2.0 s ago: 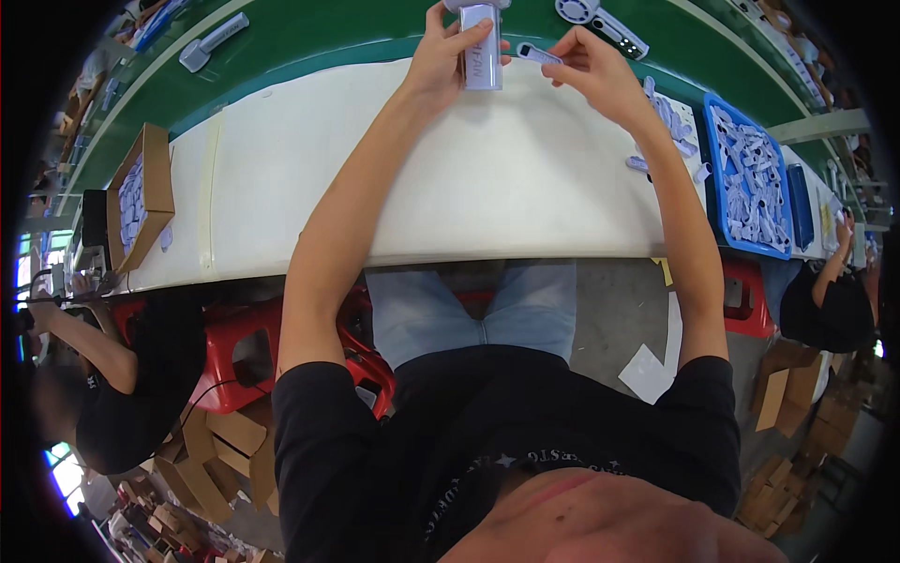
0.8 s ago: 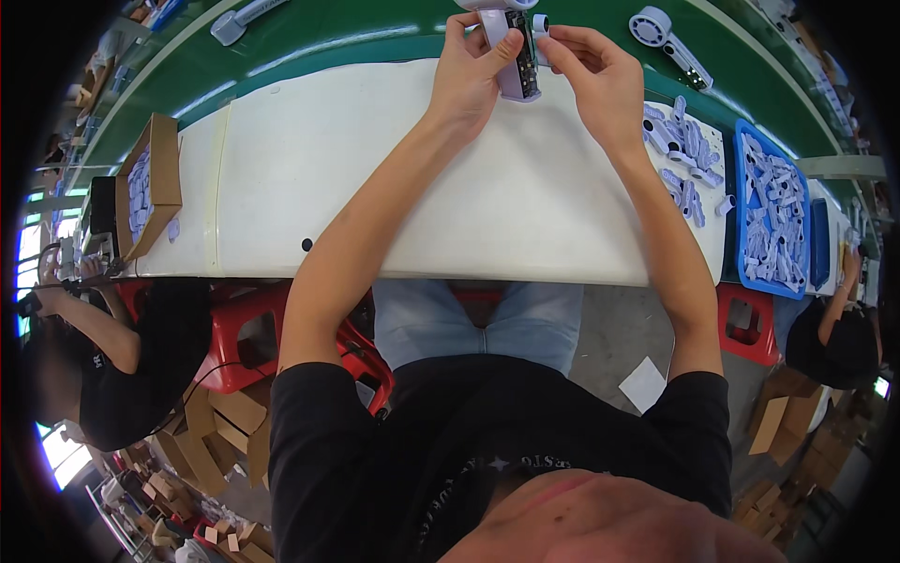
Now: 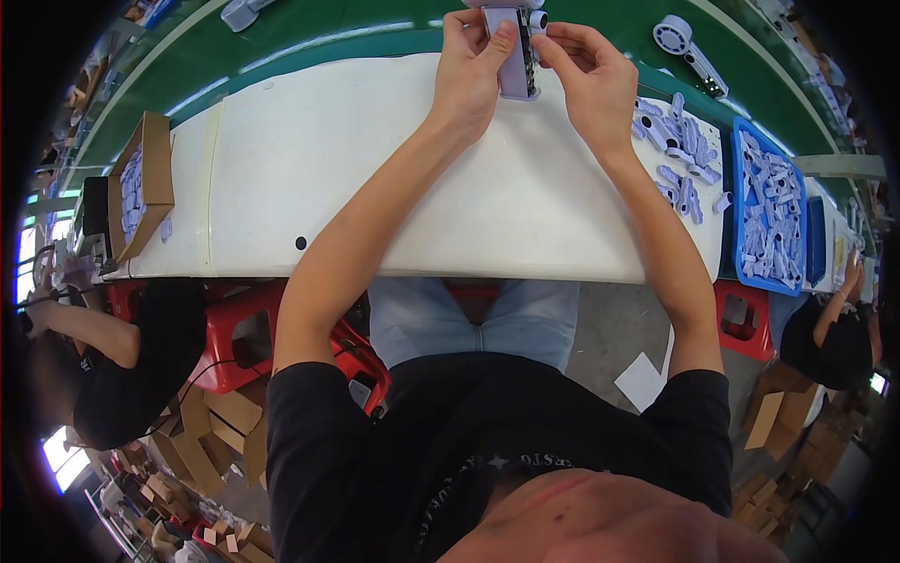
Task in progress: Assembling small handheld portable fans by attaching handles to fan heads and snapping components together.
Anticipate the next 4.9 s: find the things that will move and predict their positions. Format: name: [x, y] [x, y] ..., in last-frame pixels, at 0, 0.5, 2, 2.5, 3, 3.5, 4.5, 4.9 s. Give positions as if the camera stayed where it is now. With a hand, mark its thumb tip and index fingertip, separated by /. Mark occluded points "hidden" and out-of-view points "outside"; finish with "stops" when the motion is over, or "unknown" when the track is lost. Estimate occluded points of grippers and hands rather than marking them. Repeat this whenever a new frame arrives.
lavender handheld fan: [512, 45] [501, 43] [530, 69] [532, 66] [525, 71] [624, 7] [727, 59] [727, 59]
lavender handheld fan: [246, 10] [246, 10] [246, 10] [246, 10] [246, 10] outside [511, 46] [503, 41]
lavender handle cover with black dial: [539, 28] [520, 52] [544, 83] [546, 82] [533, 88] [639, 17] [737, 73] [737, 73]
lavender handle cover with black dial: hidden hidden hidden hidden hidden [618, 115] [527, 50] [538, 37]
left hand: [499, 23]/[494, 15] [524, 29]/[502, 26] [512, 74]/[512, 42] [517, 70]/[507, 48] [520, 69]/[521, 26] outside outside [480, 15]/[494, 17]
right hand: [539, 43]/[545, 31] [523, 62]/[530, 52] [527, 77]/[521, 40] [528, 72]/[523, 40] [537, 71]/[532, 35] [646, 39]/[655, 21] [543, 65]/[528, 43] [541, 55]/[547, 32]

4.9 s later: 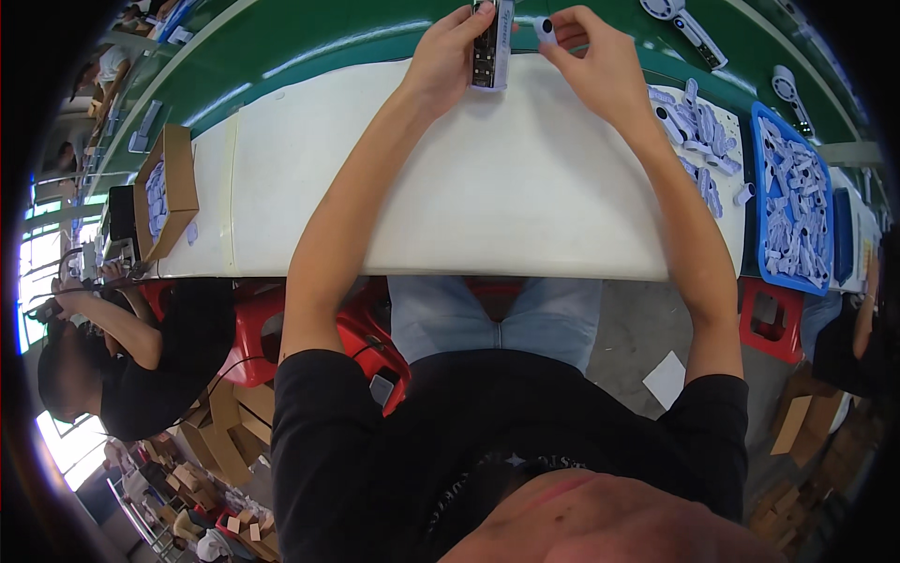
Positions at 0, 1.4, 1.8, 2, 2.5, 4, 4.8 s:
lavender handheld fan: [491, 39] [502, 38] [472, 9] [475, 17] [496, 27] [494, 51] [517, 53]
lavender handle cover with black dial: [546, 31] [538, 28] [528, 29] [515, 45] [516, 40] [528, 71] [527, 73]
left hand: [481, 13]/[497, 14] [508, 23]/[500, 4] [514, 36]/[498, 8] [536, 25]/[500, 16] [507, 6]/[517, 4] [524, 74]/[507, 55] [512, 84]/[503, 48]
right hand: [546, 49]/[551, 25] [542, 38]/[546, 25] [537, 48]/[538, 35] [521, 61]/[526, 51] [513, 59]/[514, 38] [531, 79]/[525, 49] [544, 87]/[537, 50]

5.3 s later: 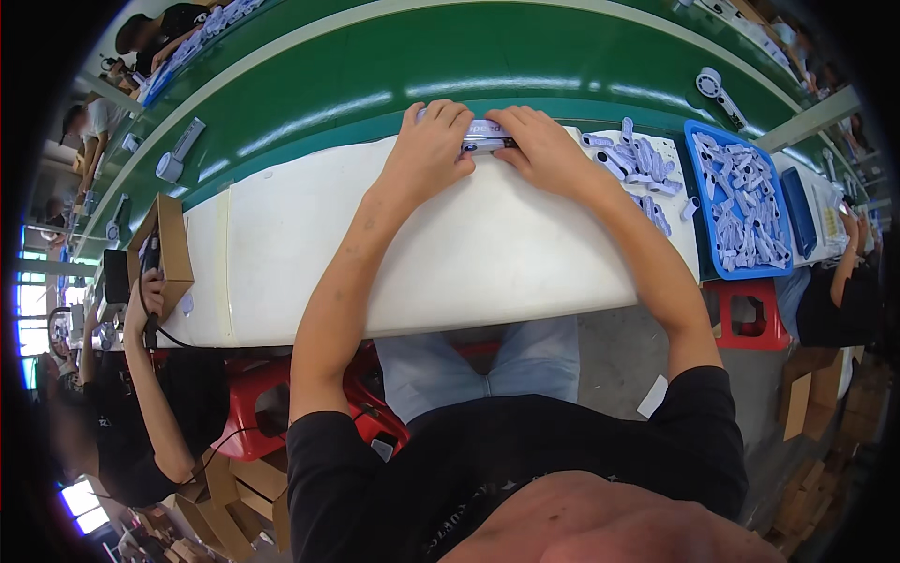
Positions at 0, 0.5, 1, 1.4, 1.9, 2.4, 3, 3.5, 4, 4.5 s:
lavender handheld fan: [471, 132] [466, 133] [594, 63] [622, 73] [661, 105] stops
lavender handheld fan: [180, 151] [180, 151] [180, 151] [180, 151] [180, 151] [180, 151] [180, 151] [229, 115] [241, 75] [471, 119]
lavender handle cover with black dial: [482, 144] [479, 144] [606, 75] [634, 86] [675, 111] stops
lavender handle cover with black dial: [598, 141] [598, 141] [598, 141] [598, 141] [590, 138] [579, 120] [511, 154] [513, 160] [503, 145] [498, 111]
left hand: [464, 151]/[469, 118] [460, 150]/[469, 118] [606, 250]/[623, 251] [674, 494]/[701, 466] [670, 429]/[675, 400] [636, 387]/[665, 371] [445, 102]/[456, 67] [236, 126]/[197, 141] [224, 72]/[208, 77] [432, 58]/[475, 62]
right hand: [500, 152]/[491, 119] [500, 151]/[489, 118] [614, 89]/[624, 67] [629, 97]/[644, 84] [580, 141]/[589, 131] [571, 110]/[577, 107] [531, 167]/[521, 150] [526, 163]/[508, 162] [515, 157]/[502, 145] [502, 125]/[504, 111]

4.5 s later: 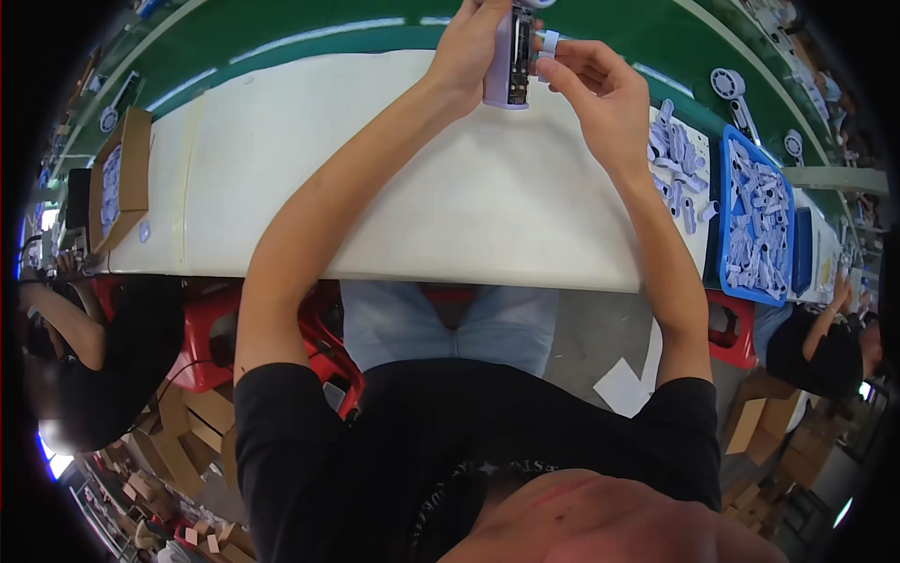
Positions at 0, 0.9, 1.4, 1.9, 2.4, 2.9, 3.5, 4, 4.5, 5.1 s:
lavender handheld fan: [512, 49] [506, 66] [504, 68] [494, 66] [493, 69] [503, 68] [497, 67] [498, 66] [497, 71] [492, 59]
lavender handle cover with black dial: [547, 49] [543, 61] [538, 65] [529, 68] [516, 63] [541, 61] [546, 65] [550, 53] [539, 63] [533, 72]
left hand: outside [501, 15]/[515, 22] [506, 20]/[510, 24] [531, 26]/[511, 20] [533, 37]/[520, 30] [540, 24]/[530, 22] [548, 22]/[518, 7] [522, 8]/[519, 12] [529, 16]/[527, 21] [571, 63]/[525, 17]
right hand: [541, 68]/[546, 54] [540, 69]/[547, 66] [536, 71]/[542, 69] [527, 81]/[534, 83] [516, 83]/[526, 78] [543, 67]/[548, 58] [549, 69]/[552, 59] [556, 57]/[559, 45] [547, 62]/[554, 52] [543, 75]/[544, 69]

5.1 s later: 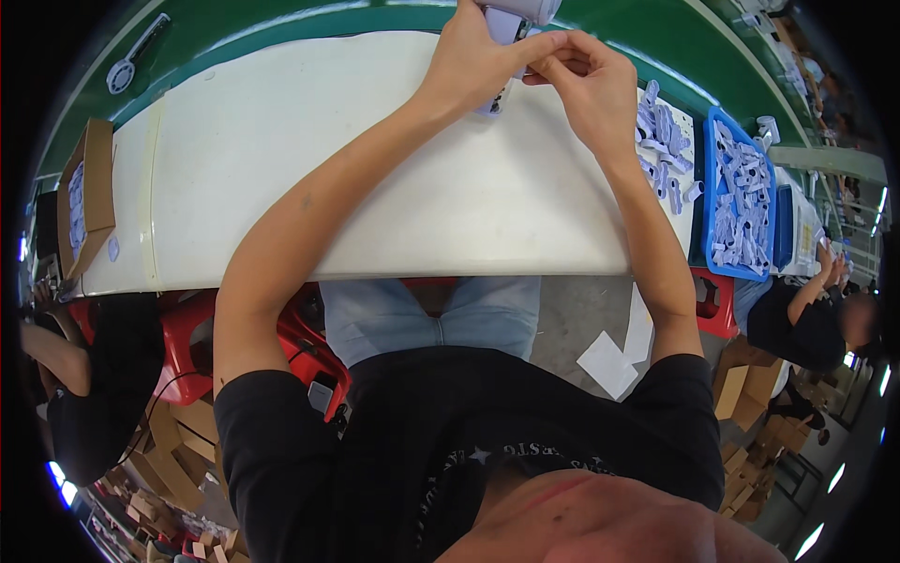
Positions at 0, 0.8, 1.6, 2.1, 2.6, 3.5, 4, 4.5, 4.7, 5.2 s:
lavender handheld fan: [506, 42] outside [523, 34] [514, 42] [506, 38] outside [651, 29] [679, 57] stops
lavender handheld fan: [135, 56] [135, 56] [135, 56] [135, 56] [135, 56] [135, 56] outside [622, 60] [558, 75] [481, 36]
lavender handle cover with black dial: [525, 51] [581, 35] [553, 57] [542, 66] [527, 64] [594, 18] [662, 48] [690, 75] stops
lavender handle cover with black dial: hidden hidden hidden hidden hidden hidden [651, 97] [632, 107] [623, 82] [536, 90]
left hand: [567, 42]/outside outside [476, 15]/outside [498, 52]/[493, 26] [488, 58]/[485, 18] outside outside outside outside/[525, 1] outside
right hand: [532, 53]/[533, 47] [495, 62]/[496, 26] [526, 59]/[535, 17] [512, 64]/[514, 32] [505, 58]/[509, 25] [606, 31]/[621, 14] [647, 65]/[659, 61] [619, 106]/[629, 102] [615, 91]/[623, 86] [539, 87]/[531, 62]

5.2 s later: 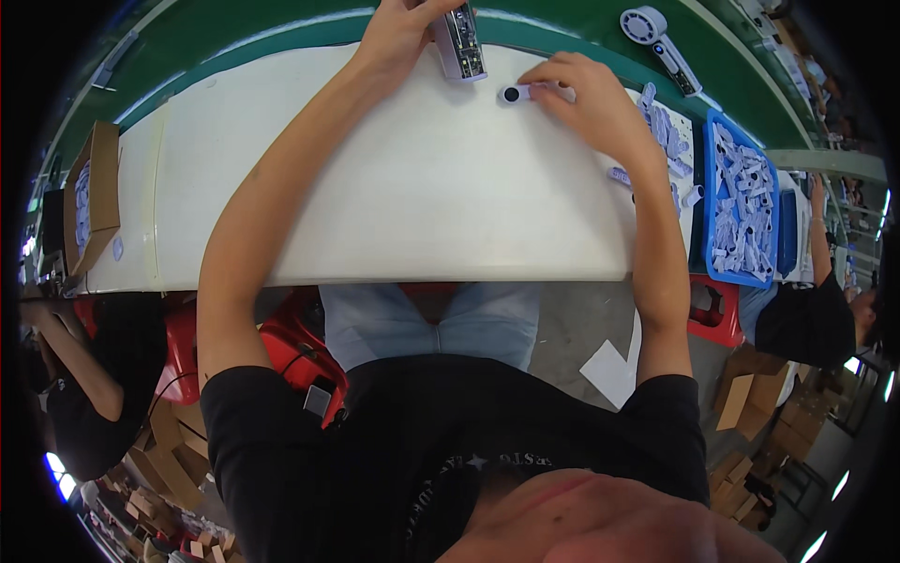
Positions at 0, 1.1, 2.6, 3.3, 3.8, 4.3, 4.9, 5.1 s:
lavender handheld fan: [457, 34] [491, 59] [481, 46] [467, 41] [477, 40] outside [586, 17] [586, 17]
lavender handheld fan: hidden hidden [150, 21] [150, 21] [150, 21] [150, 21] [187, 3] outside
lavender handle cover with black dial: [532, 93] [531, 35] [488, 42] [474, 56] [490, 56] [569, 2] [606, 36] [606, 36]
lavender handle cover with black dial: [623, 132] [623, 132] [623, 132] [623, 132] [623, 132] [623, 132] [594, 116] [590, 106]
left hand: outside [517, 26]/outside [502, 41]/outside [456, 69]/[473, 31] [471, 56]/[486, 22] outside [180, 16]/[145, 30] [179, 0]/[151, 10]
right hand: [533, 90]/[525, 65] [531, 53]/[533, 36] [478, 63]/[477, 42] [499, 74]/[502, 38] [496, 64]/[498, 27] [584, 20]/outside [627, 152]/[621, 132] [622, 144]/[617, 125]

